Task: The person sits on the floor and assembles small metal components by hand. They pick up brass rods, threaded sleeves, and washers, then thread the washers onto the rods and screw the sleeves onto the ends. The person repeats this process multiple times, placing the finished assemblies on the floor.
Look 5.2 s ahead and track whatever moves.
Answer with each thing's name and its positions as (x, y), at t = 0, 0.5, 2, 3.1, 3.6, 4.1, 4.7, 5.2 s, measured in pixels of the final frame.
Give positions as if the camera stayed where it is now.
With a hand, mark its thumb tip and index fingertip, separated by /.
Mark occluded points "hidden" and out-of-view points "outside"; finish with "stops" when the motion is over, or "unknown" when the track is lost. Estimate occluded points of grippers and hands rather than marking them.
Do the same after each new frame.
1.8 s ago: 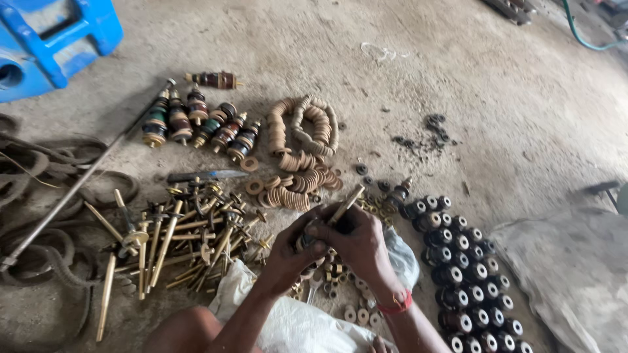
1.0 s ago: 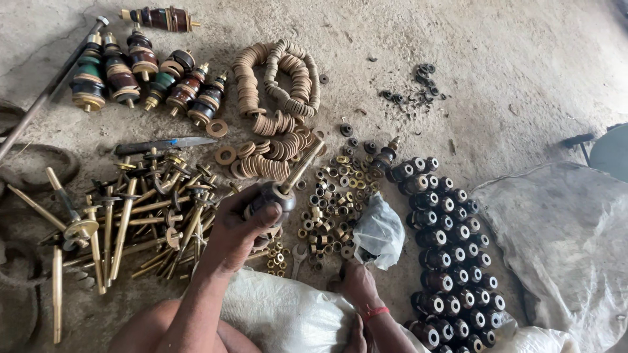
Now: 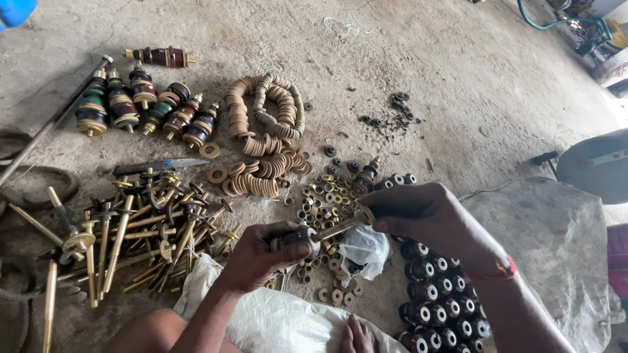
brass rod assembly with brown ceramic insulators: (298, 241) (303, 259) (269, 208) (296, 229) (283, 221) (298, 232) (295, 231) (301, 242)
small tan fibre washer: (365, 215) (376, 233) (284, 190) (306, 216) (292, 201) (310, 212) (307, 209) (322, 228)
small brass ring: hidden hidden hidden (329, 177) (297, 196) (316, 210) hidden hidden
black rubber seal: hidden hidden hidden hidden hidden hidden (361, 265) (369, 211)
left hand: (301, 253)/(304, 242) (328, 278)/(317, 252) (270, 206)/(275, 200) (296, 227)/(296, 227) (274, 214)/(287, 213) (295, 225)/(302, 223) (287, 220)/(301, 230) (302, 241)/(309, 239)
right hand: (380, 225)/(365, 200) (388, 245)/(377, 220) (331, 200)/(336, 197) (339, 188)/(337, 172) (379, 230)/(366, 232) (351, 262)/(357, 257) (359, 252)/(359, 253) (367, 222)/(366, 198)

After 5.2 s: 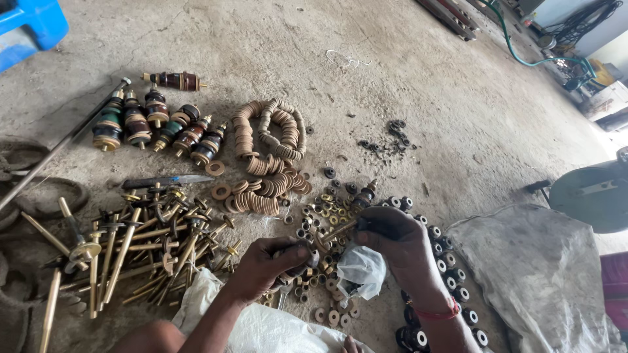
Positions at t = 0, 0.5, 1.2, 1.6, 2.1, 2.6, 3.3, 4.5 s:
brass rod assembly with brown ceramic insulators: (299, 255) (314, 267) (256, 224) (255, 221) (260, 224) (262, 226) (261, 223) (259, 220)
small tan fibre washer: (320, 242) (339, 267) (260, 195) (257, 195) (265, 197) (269, 199) (268, 198) (266, 191)
black rubber seal: (364, 226) (348, 266) (261, 187) (259, 187) (267, 190) (271, 192) (270, 191) (268, 184)
left hand: (301, 253)/(307, 253) (324, 284)/(320, 267) (244, 210)/(258, 216) (243, 209)/(257, 215) (250, 212)/(262, 216) (255, 213)/(265, 218) (255, 211)/(265, 216) (250, 206)/(265, 214)
right hand: (363, 237)/(362, 213) (358, 265)/(356, 249) (324, 261)/(327, 253) (333, 262)/(333, 253) (354, 250)/(347, 241) (338, 247)/(338, 236) (294, 258)/(291, 241) (314, 250)/(314, 237)

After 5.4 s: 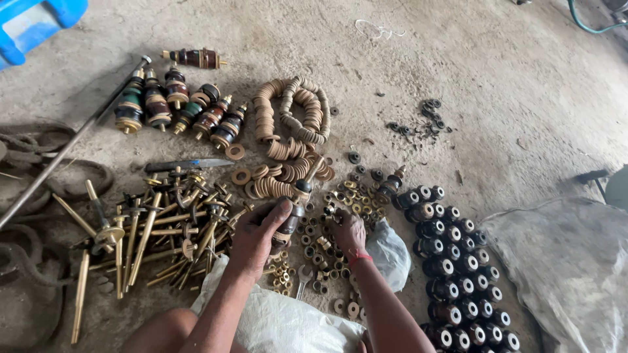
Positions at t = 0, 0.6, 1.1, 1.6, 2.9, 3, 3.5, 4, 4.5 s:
brass rod assembly with brown ceramic insulators: (289, 219) (302, 239) (310, 237) (285, 226) (310, 243) (312, 243) (311, 242) (318, 250) (321, 250)
black rubber seal: (303, 185) (327, 204) (330, 210) (297, 193) (331, 224) (333, 223) (334, 221) (341, 226) hidden
brass threaded sleeve: (339, 218) (356, 174) (337, 202) (301, 182) (340, 218) (342, 216) (341, 216) (351, 221) (351, 223)
left hand: (283, 207)/(290, 213) (299, 218)/(315, 235) (299, 225)/(315, 235) (266, 205)/(293, 221) (304, 235)/(315, 238) (305, 235)/(317, 233) (306, 236)/(316, 233) (314, 238)/(326, 235) (318, 244)/(328, 232)
right hand: (328, 220)/(337, 213) (367, 185)/(358, 173) (363, 213)/(347, 185) (290, 265)/(293, 262) (368, 214)/(374, 204) (373, 214)/(373, 203) (372, 211)/(374, 203) (378, 203)/(383, 187) (361, 206)/(361, 180)

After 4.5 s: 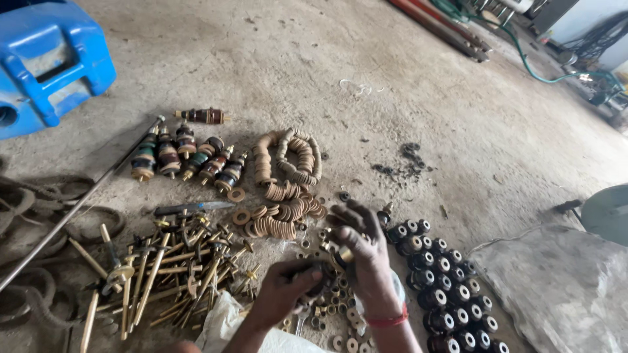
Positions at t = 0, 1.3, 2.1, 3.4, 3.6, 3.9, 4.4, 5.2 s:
brass rod assembly with brown ceramic insulators: (319, 278) (193, 174) stops
brass rod with flange: hidden hidden (247, 262) (274, 228) (274, 233) (275, 230) (302, 239) (310, 249)
tan fibre washer: hidden hidden hidden hidden hidden (302, 235) (315, 224) (275, 266)
left hand: (316, 273)/(325, 264) (204, 213)/(197, 216) (232, 234)/(236, 230) (248, 237)/(256, 243) (247, 238)/(255, 240) (248, 232)/(253, 241) (270, 233)/(283, 245) (272, 240)/(281, 251)
right hand: (350, 234)/(350, 214) (351, 293)/(346, 286) (341, 292)/(322, 289) (328, 303)/(331, 302) (305, 247)/(306, 242) (296, 236)/(298, 234) (318, 241)/(319, 205) outside

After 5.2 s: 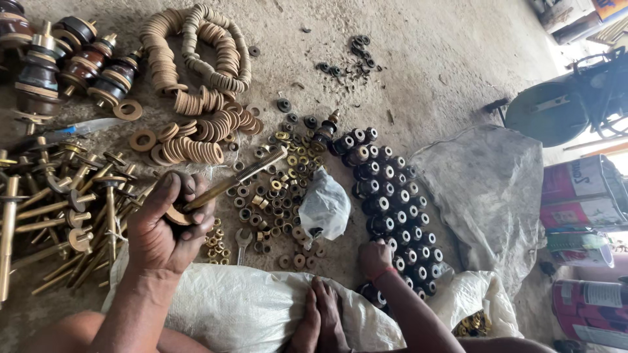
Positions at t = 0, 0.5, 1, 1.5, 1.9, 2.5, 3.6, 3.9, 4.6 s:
brass rod with flange: (228, 183) (244, 201) (203, 212) (102, 148) (148, 143) (213, 174) (217, 172) (218, 180) (219, 177)
tan fibre washer: (178, 213) (187, 225) hidden hidden hidden hidden hidden hidden hidden
dark hollow ceramic insulator: hidden (350, 203) (174, 227) (87, 197) (122, 188) (176, 198) (197, 216) hidden hidden
brown ceramic insulator cap: hidden hidden (218, 208) (237, 188) (247, 176) (259, 163) (198, 190) (202, 201) (205, 195)
large tan fibre washer: hidden hidden hidden hidden (216, 151) (216, 157) (200, 198) (202, 205) (208, 221)
left hand: (166, 178)/(185, 191) (191, 193)/(192, 203) (124, 197)/(192, 186) (41, 181)/(81, 171) (83, 166)/(115, 161) (155, 174)/(187, 169) (159, 172)/(210, 171) (217, 200)/(225, 177) (208, 196)/(222, 189)
right hand: (365, 253)/(369, 252) (338, 218)/(339, 199) (216, 243)/(174, 168) (217, 157)/(219, 151) (213, 161)/(217, 156) (230, 188)/(224, 122) (198, 181)/(192, 159) (199, 176)/(213, 172) (285, 266)/(288, 257)

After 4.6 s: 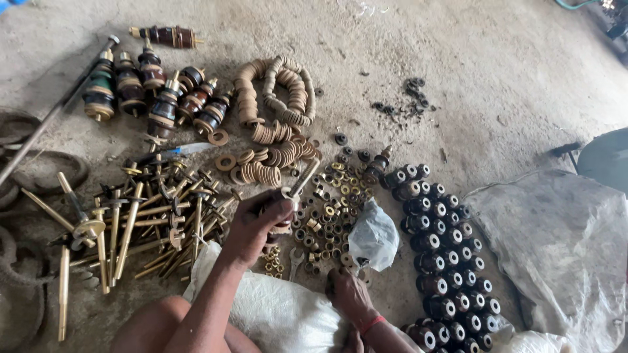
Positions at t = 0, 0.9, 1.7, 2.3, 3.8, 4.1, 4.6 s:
brass rod with flange: (292, 193) (327, 235) (293, 198) (288, 191) (306, 207) (295, 214) (304, 216)
brown ceramic insulator cap: (280, 207) (303, 240) (281, 213) (279, 210) (293, 222) (294, 224) (296, 227)
small tan fibre washer: hidden (322, 237) (294, 198) (290, 191) hidden hidden (301, 220)
small brass ring: hidden hidden hidden hidden (336, 167) (325, 185) (306, 214)
left hand: (284, 207)/(291, 204) (317, 261)/(307, 242) (287, 206)/(293, 206) (281, 199)/(287, 199) (301, 214)/(302, 219) (292, 213)/(296, 220) (291, 228)/(302, 223)
right hand: (330, 289)/(334, 281) (334, 245)/(324, 223) (307, 234)/(316, 224) (337, 226)/(337, 222) (341, 186)/(341, 172) (324, 214)/(319, 198) (362, 268)/(363, 264)

